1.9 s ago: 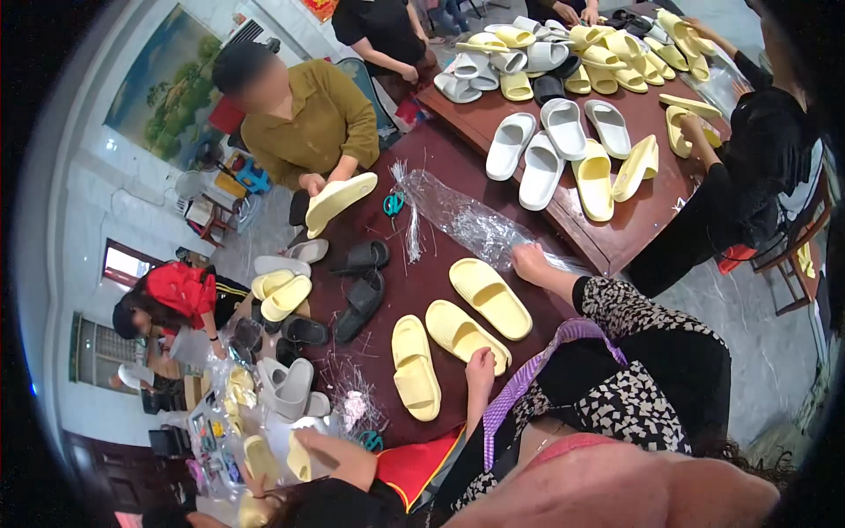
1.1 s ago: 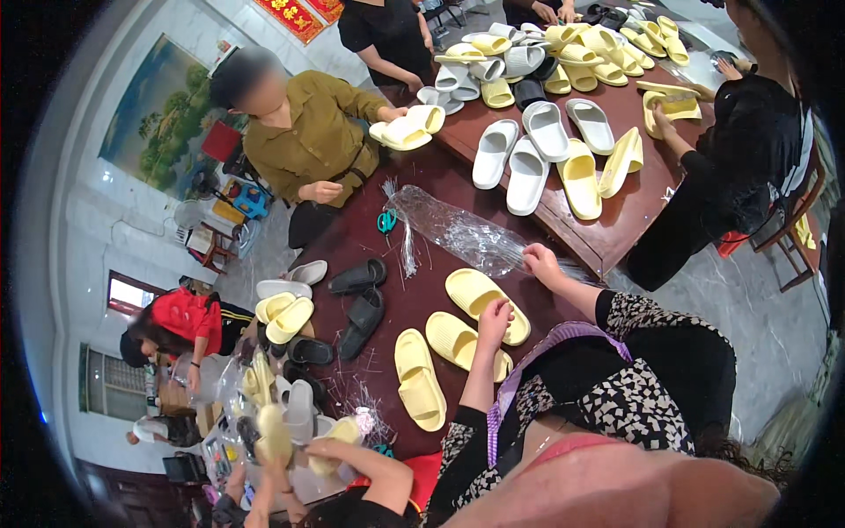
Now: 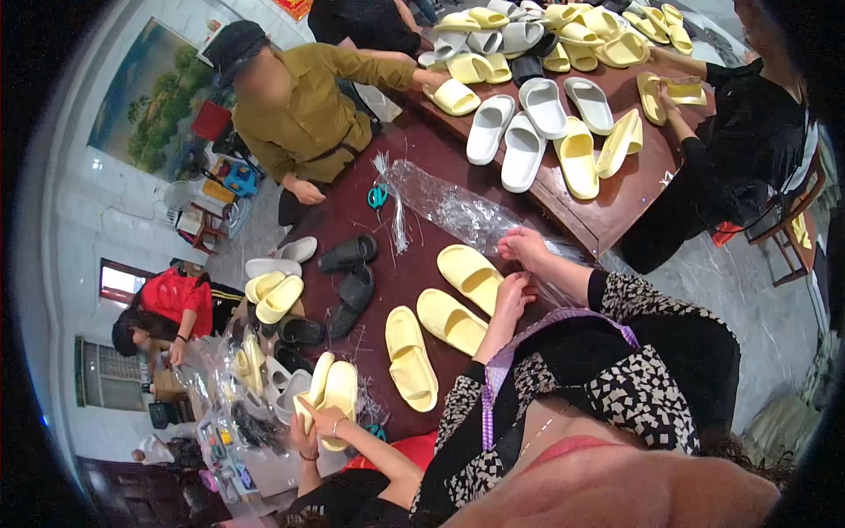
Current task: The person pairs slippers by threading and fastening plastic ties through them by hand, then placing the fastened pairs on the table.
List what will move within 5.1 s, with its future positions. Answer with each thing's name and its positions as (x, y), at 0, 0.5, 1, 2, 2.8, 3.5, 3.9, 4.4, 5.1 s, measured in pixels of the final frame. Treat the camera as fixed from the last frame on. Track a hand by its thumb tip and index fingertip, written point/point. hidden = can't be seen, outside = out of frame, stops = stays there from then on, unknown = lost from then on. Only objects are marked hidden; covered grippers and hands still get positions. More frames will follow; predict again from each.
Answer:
thin clear plastic tie: (520, 267) (528, 296) (517, 343) hidden (474, 299) (533, 305) (529, 338) (489, 305) (452, 246)
left hand: (526, 274)/(530, 274) (505, 284)/(508, 289) (504, 318)/(507, 319) (418, 363)/(411, 353) (461, 308)/(465, 301) (503, 322)/(500, 322) (514, 345)/(511, 346) (484, 317)/(481, 318) (474, 314)/(473, 314)
right hand: (507, 240)/(505, 233) (515, 257)/(515, 262) (520, 279)/(512, 268) (512, 263)/(505, 242) (485, 297)/(478, 293) (527, 280)/(523, 283) (534, 312)/(536, 319) (489, 278)/(492, 283) (462, 250)/(466, 248)

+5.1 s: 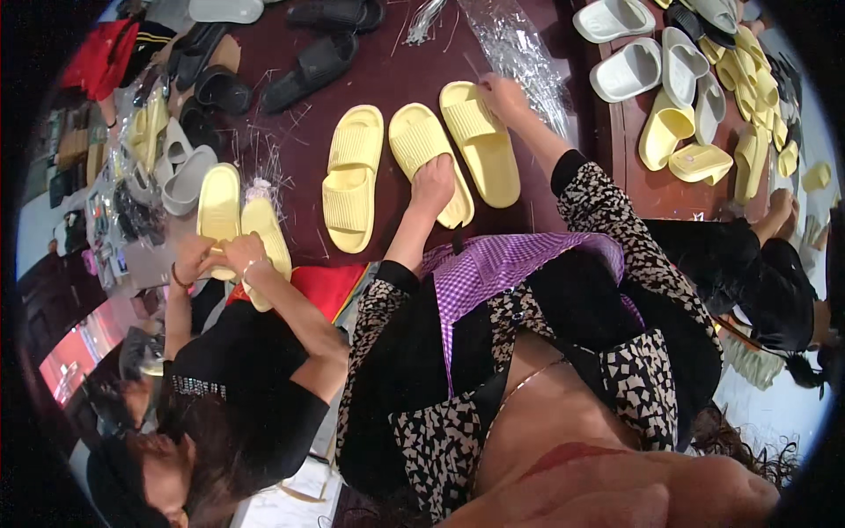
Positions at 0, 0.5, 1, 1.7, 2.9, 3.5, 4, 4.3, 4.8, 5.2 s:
yellow slipper: (479, 143) (486, 170) (485, 171) (495, 178) (495, 178) (495, 178) (495, 178) (476, 152) (482, 155) (510, 152)
yellow slipper: (429, 161) (432, 172) (430, 175) (445, 185) (445, 185) (445, 185) (445, 185) (432, 164) (435, 164) (459, 162)
thin clear plastic tie: (473, 77) (443, 105) (422, 99) (452, 118) (451, 152) (458, 153) (451, 140) hidden hidden hidden
left hand: (449, 165)/(447, 164) (455, 174)/(452, 173) (456, 181)/(455, 171) (443, 141)/(446, 140) (441, 148)/(444, 148) (448, 150)/(452, 149) (446, 155)/(445, 141) (410, 169)/(401, 153) (378, 119)/(378, 108) (384, 186)/(385, 180)
right hand: (480, 88)/(483, 88) (452, 109)/(449, 106) (440, 113)/(436, 110) (466, 124)/(456, 119) (461, 157)/(459, 150) (465, 150)/(464, 144) (462, 148)/(461, 138) (462, 164)/(459, 158) (450, 180)/(449, 162) (478, 161)/(480, 158)

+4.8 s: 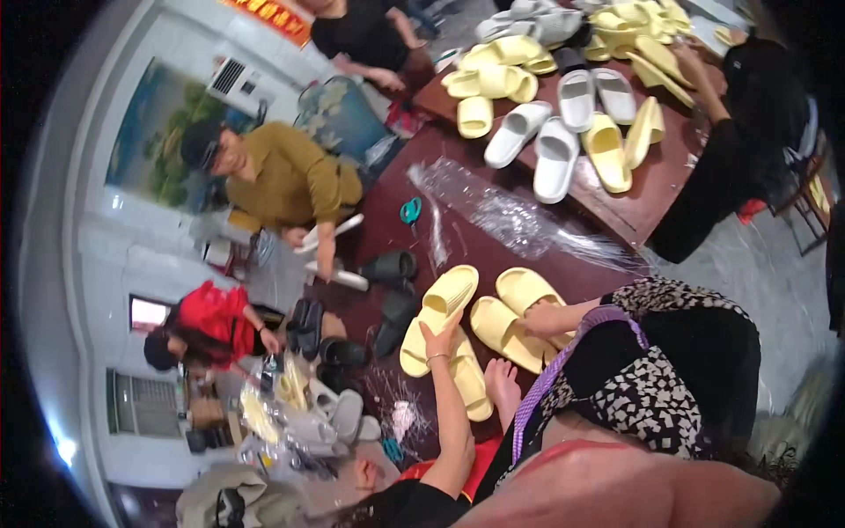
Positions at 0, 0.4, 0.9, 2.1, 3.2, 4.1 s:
yellow slipper: (533, 304) (544, 286) (565, 93) (604, 86) stops
yellow slipper: (510, 334) (519, 320) (533, 114) (545, 91) stops
yellow slipper: hidden hidden (437, 305) (457, 290) (496, 300) (565, 271)
yellow slipper: hidden hidden (429, 338) (444, 331) (466, 311) (474, 329)
left hand: (451, 326)/(451, 320) (486, 371)/(487, 368) (485, 369)/(488, 365) (450, 316)/(434, 311) (451, 308)/(457, 304) (475, 324)/(471, 324)
right hand: (527, 338)/(519, 326) (534, 309)/(535, 307) (561, 105)/(558, 101) (566, 334)/(561, 334) (533, 312)/(524, 298) (526, 252)/(529, 242)

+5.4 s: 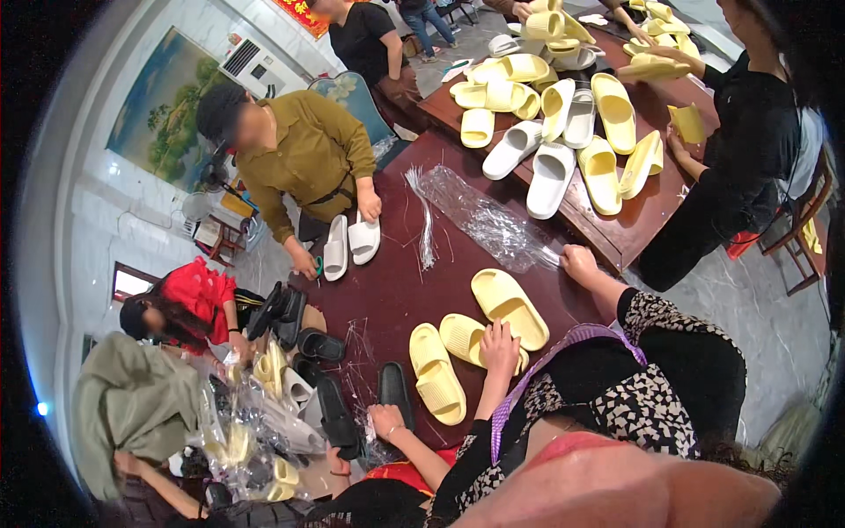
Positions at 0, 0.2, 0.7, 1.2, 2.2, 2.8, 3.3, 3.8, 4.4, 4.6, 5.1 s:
thin clear plastic tie: hidden (559, 261) (556, 304) (546, 305) hidden (498, 338) (487, 322) (502, 324) (538, 351) (524, 349) (514, 334)
left hand: (516, 339)/(506, 324) (522, 331)/(513, 317) (555, 299)/(561, 301) (545, 311)/(549, 315) (480, 364)/(485, 359) (497, 341)/(503, 340) (495, 324)/(497, 312) (503, 332)/(504, 327) (533, 361)/(531, 361) (530, 363)/(527, 365) (523, 345)/(520, 350)
right hand: (562, 258)/(566, 258) (564, 258)/(568, 257) (539, 279)/(541, 282) (544, 273)/(544, 276) (555, 249)/(554, 246) (504, 331)/(491, 330) (502, 325)/(491, 327) (511, 320)/(502, 325) (543, 340)/(547, 347) (526, 330)/(531, 336) (511, 312)/(518, 314)

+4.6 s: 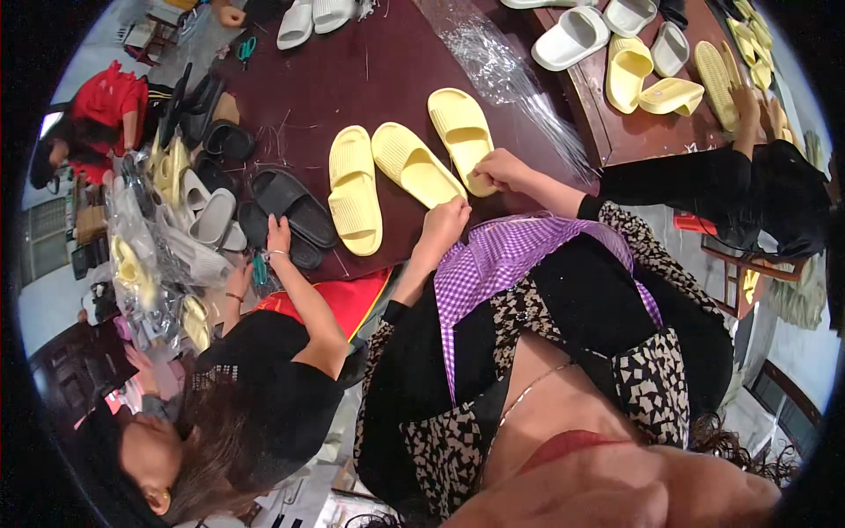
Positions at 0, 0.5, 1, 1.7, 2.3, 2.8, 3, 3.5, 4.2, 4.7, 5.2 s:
thin clear plastic tie: (469, 189) (465, 168) (445, 93) (422, 98) (402, 103) (380, 127) (381, 119) (385, 133) (425, 124) stops
left hand: (471, 207)/(466, 207) (471, 183)/(465, 188) (467, 174)/(461, 180) (446, 196)/(442, 196) (427, 169)/(424, 166) (428, 172)/(426, 167) (433, 173)/(428, 164) (394, 144)/(393, 130) (414, 127)/(421, 126) stops
right hand: (478, 169)/(481, 177) (470, 143)/(476, 148) (444, 97)/(459, 94) (430, 112)/(436, 111) (415, 107)/(414, 105) (380, 136)/(382, 132) (385, 119)/(389, 123) (394, 137)/(393, 136) (436, 124)/(433, 124) stops

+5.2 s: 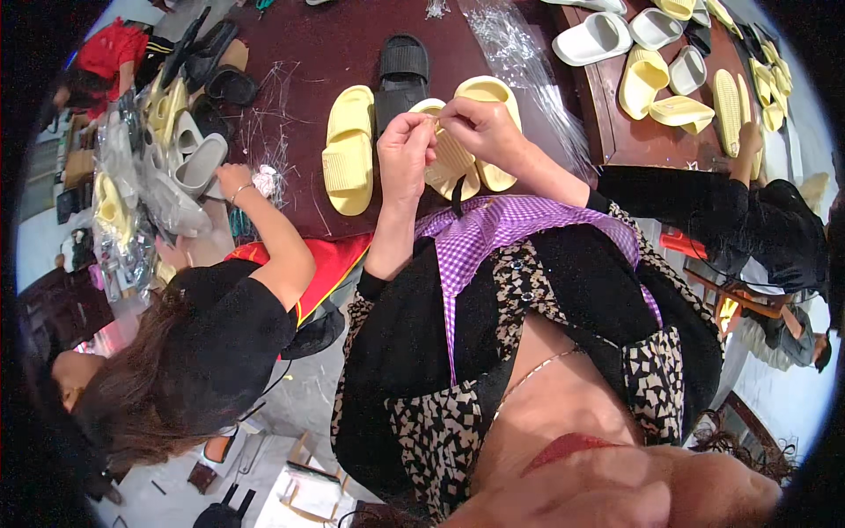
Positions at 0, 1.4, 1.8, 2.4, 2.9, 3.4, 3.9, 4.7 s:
yellow slipper: (491, 135) (491, 135) (466, 134) (483, 111) (702, 25) (703, 42) stops
yellow slipper: (449, 158) (449, 158) (449, 158) (454, 148) (660, 18) (682, 59) stops
black slipper: (401, 79) (401, 79) (401, 79) (401, 79) (401, 79) (403, 97) (432, 103) (435, 147)
left hand: (428, 120)/(431, 120) (426, 126)/(430, 130) (425, 122)/(428, 127) (478, 121)/(478, 125) (407, 144)/(410, 150) (388, 141)/(385, 141) (456, 145)/(461, 151) (360, 127)/(366, 124)
right hand: (449, 118)/(444, 115) (469, 122)/(465, 116) (472, 139)/(471, 131) (466, 136)/(466, 118) (681, 25)/(684, 13) (485, 119)/(478, 111) (471, 139)/(470, 142) (511, 165)/(500, 159)

